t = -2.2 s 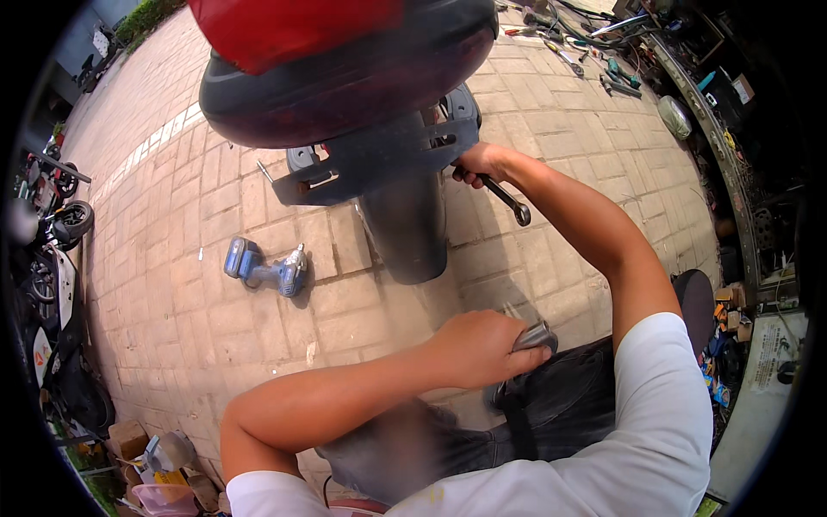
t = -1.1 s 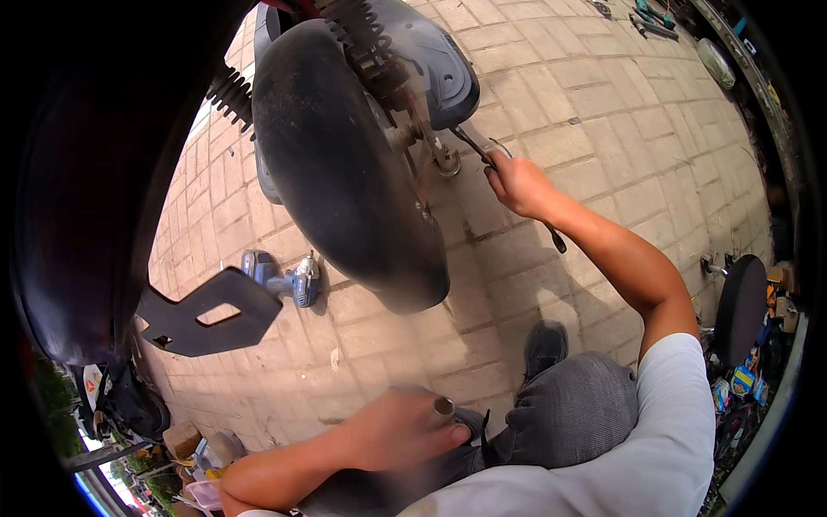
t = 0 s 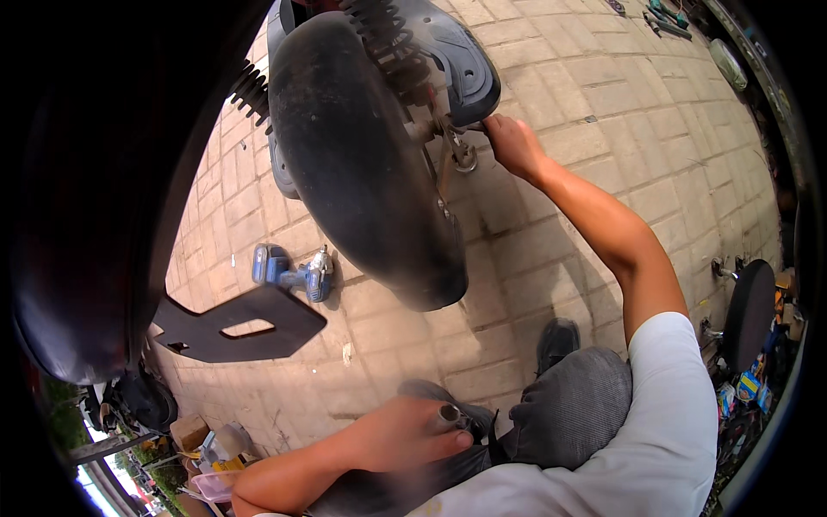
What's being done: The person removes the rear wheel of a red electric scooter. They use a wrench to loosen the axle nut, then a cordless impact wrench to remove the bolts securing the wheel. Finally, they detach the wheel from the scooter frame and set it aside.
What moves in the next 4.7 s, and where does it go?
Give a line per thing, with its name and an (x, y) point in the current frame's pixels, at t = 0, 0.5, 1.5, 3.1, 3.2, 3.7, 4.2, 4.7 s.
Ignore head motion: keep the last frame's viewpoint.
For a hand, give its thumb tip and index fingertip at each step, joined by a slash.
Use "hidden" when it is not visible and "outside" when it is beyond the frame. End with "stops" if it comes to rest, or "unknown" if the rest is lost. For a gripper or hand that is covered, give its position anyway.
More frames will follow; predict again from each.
large combination wrench: (496, 127) (533, 181) (516, 185) (492, 110) (489, 103) (530, 185) (497, 111) (518, 183)
deep steel socket: (446, 416) (463, 423) (470, 417) (476, 428) (475, 425) (472, 419) (470, 437) (473, 426)
left hand: (466, 438)/(441, 438) (475, 446)/(438, 443) (491, 443)/(454, 439) (493, 450)/(461, 449) (492, 448)/(460, 448) (479, 446)/(449, 439) (484, 458)/(455, 455) (486, 454)/(454, 446)
right hand: (494, 132)/(487, 125) (498, 157)/(507, 166) (492, 169)/(499, 169) (490, 119)/(481, 115) (488, 112)/(479, 108) (499, 166)/(505, 172) (493, 113)/(484, 105) (478, 117)/(479, 125)

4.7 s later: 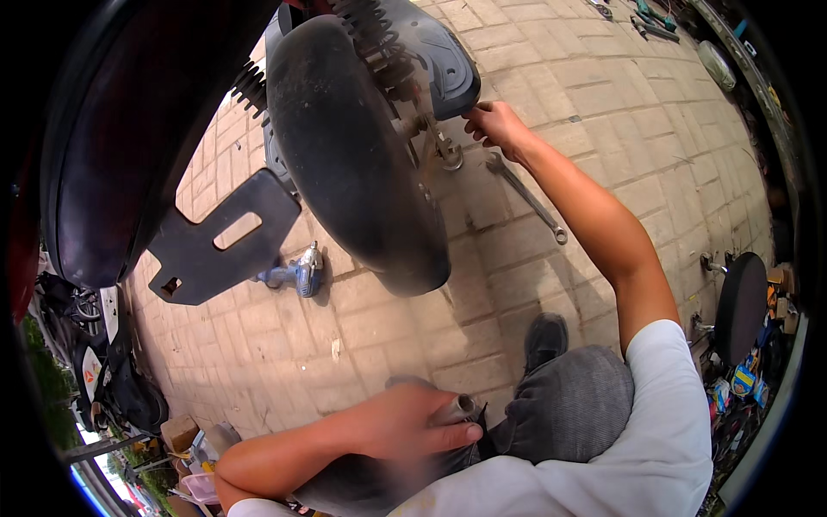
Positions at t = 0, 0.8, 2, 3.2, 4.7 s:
large combination wrench: (529, 198) (529, 198) (529, 198) (524, 194) (505, 175)
deep steel socket: (457, 408) (438, 427) (440, 426) (442, 416) (442, 418)
left hand: (471, 436)/(439, 430) (457, 453)/(422, 447) (458, 451)/(422, 448) (461, 437)/(417, 446) (453, 444)/(421, 440)
right hand: (463, 116)/(464, 123) (430, 105)/(437, 114) (430, 118)/(439, 116) (533, 196)/(533, 191) (482, 155)/(473, 145)

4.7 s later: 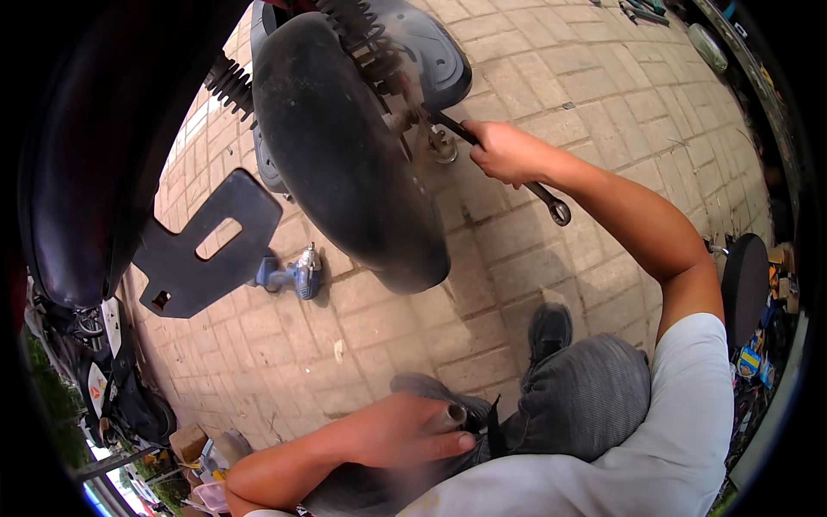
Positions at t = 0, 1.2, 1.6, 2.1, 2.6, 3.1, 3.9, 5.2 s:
large combination wrench: (501, 164) (486, 145) (468, 108) (520, 156) (479, 152) (487, 113) (476, 110) (361, 348)
blue cordless impact wrench: (289, 275) (289, 275) (289, 275) (289, 275) (289, 275) (289, 275) (289, 275) (272, 282)
deep steel socket: (450, 416) (442, 417) (453, 419) (454, 409) (448, 418) (454, 424) (391, 336) (333, 254)
left hand: (462, 443)/(429, 440) (457, 443)/(419, 441) (459, 447)/(442, 442) (469, 438)/(429, 437) (458, 448)/(434, 444) (476, 445)/(443, 449) (409, 346)/(396, 374) (334, 263)/(329, 258)
right hand: (476, 145)/(466, 136) (484, 148)/(481, 139) (464, 115)/(452, 100) (509, 151)/(514, 155) (478, 155)/(474, 144) (488, 118)/(492, 118) (487, 113)/(485, 111) (366, 342)/(370, 335)

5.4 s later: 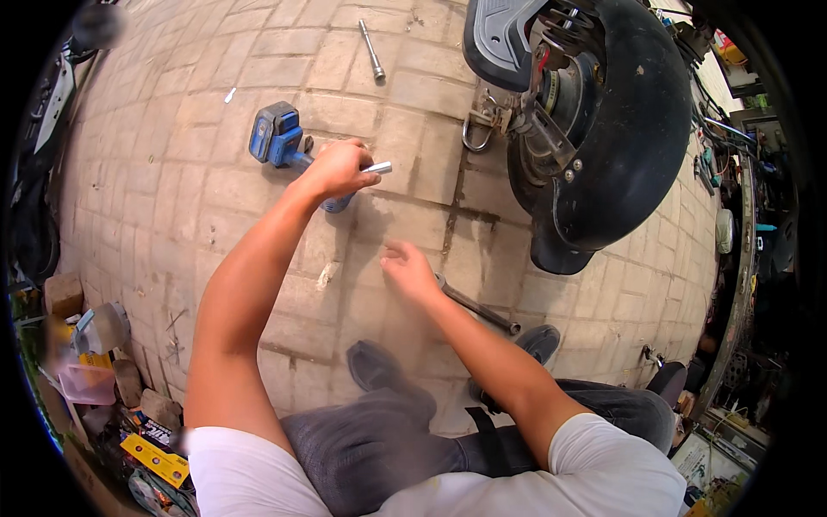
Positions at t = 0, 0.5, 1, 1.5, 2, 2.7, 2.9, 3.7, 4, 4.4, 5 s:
blue cordless impact wrench: (302, 159) (300, 174) (301, 169) (322, 215) (358, 284) (373, 273) (368, 272) (416, 212) (430, 218) (431, 222) (437, 210)
deep steel socket: (377, 168) (311, 130) (422, 234) (444, 202) (426, 221) (442, 226) (436, 229) (487, 171) (496, 168) (497, 170) (503, 162)
left hand: (372, 180)/(365, 169) (323, 137)/(316, 143) (306, 183)/(314, 156) (337, 233)/(343, 199) (369, 298)/(371, 268) (385, 286)/(386, 256) (381, 284)/(383, 257) (417, 229)/(445, 195) (440, 230)/(452, 204) (456, 238)/(456, 206) (450, 236)/(459, 194)
right hand: (382, 261)/(385, 245) (369, 220)/(395, 189) (414, 213)/(411, 220) (450, 184)/(445, 195) (431, 197)/(426, 203) (443, 197)/(448, 214) (435, 204)/(441, 218) (472, 224)/(464, 218) (480, 225)/(482, 212) (481, 231)/(484, 215) (488, 220)/(490, 206)

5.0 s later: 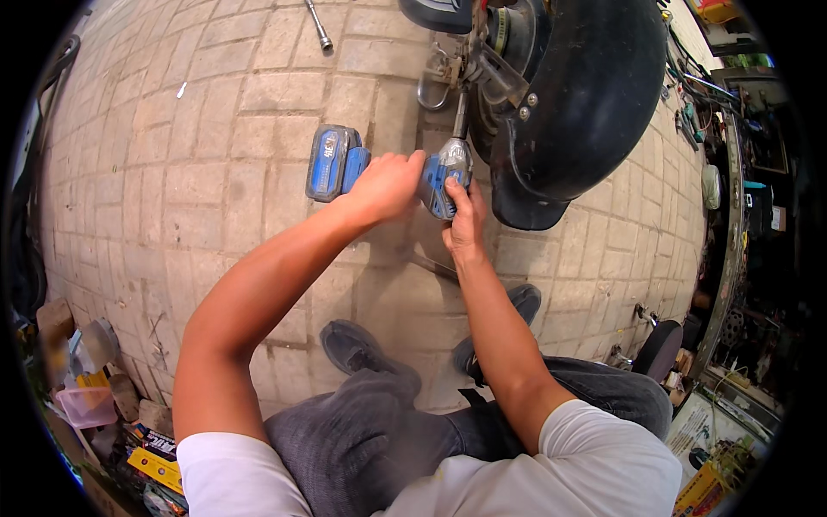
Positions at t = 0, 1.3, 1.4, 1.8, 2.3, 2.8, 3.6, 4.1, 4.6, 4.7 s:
blue cordless impact wrench: (392, 173) (389, 171) (388, 171) (388, 171) (388, 172) (387, 174) (336, 173) (289, 149) (278, 165) (279, 164)
deep steel socket: (461, 116) (459, 113) (460, 113) (460, 114) (459, 114) (459, 118) (381, 101) (339, 92) (331, 105) (332, 105)
left hand: (412, 201)/(417, 156) (409, 196)/(415, 155) (408, 196)/(415, 155) (408, 198)/(414, 157) (407, 200)/(412, 162) (406, 202)/(411, 170) (356, 196)/(356, 145) (303, 160)/(315, 117) (331, 161)/(331, 128) (337, 160)/(336, 127)
right hand: (450, 180)/(453, 165) (449, 175)/(451, 162) (448, 176)/(452, 161) (449, 175)/(450, 163) (446, 177)/(450, 164) (447, 179)/(449, 168) (385, 155)/(394, 151) (466, 113)/(452, 112) (475, 110)/(461, 111) (475, 112)/(459, 112)

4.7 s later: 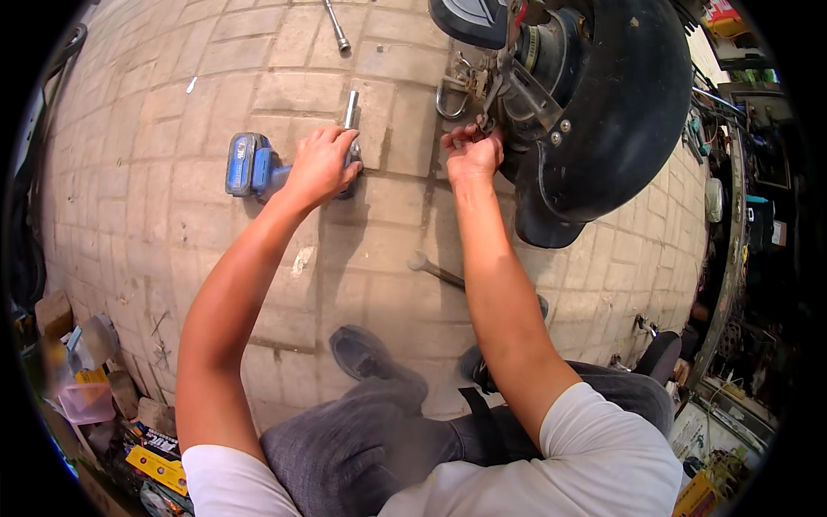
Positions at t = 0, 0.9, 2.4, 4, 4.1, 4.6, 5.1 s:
large combination wrench: (454, 279) (454, 279) (454, 279) (609, 185) (603, 183) (604, 119) (610, 98)
blue cordless impact wrench: (295, 168) (291, 171) (297, 167) (379, 181) stops
deep steel socket: (351, 110) (352, 105) (351, 110) (473, 129) (473, 129) hidden hidden
left hand: (353, 165)/(354, 132) (388, 148)/(384, 130) (298, 180)/(307, 147) unknown
right hand: (493, 123)/(477, 123) (430, 149)/(431, 146) (413, 218)/(420, 221) (595, 165)/(582, 162) (589, 165)/(580, 149) (585, 107)/(587, 93) (581, 89)/(576, 97)

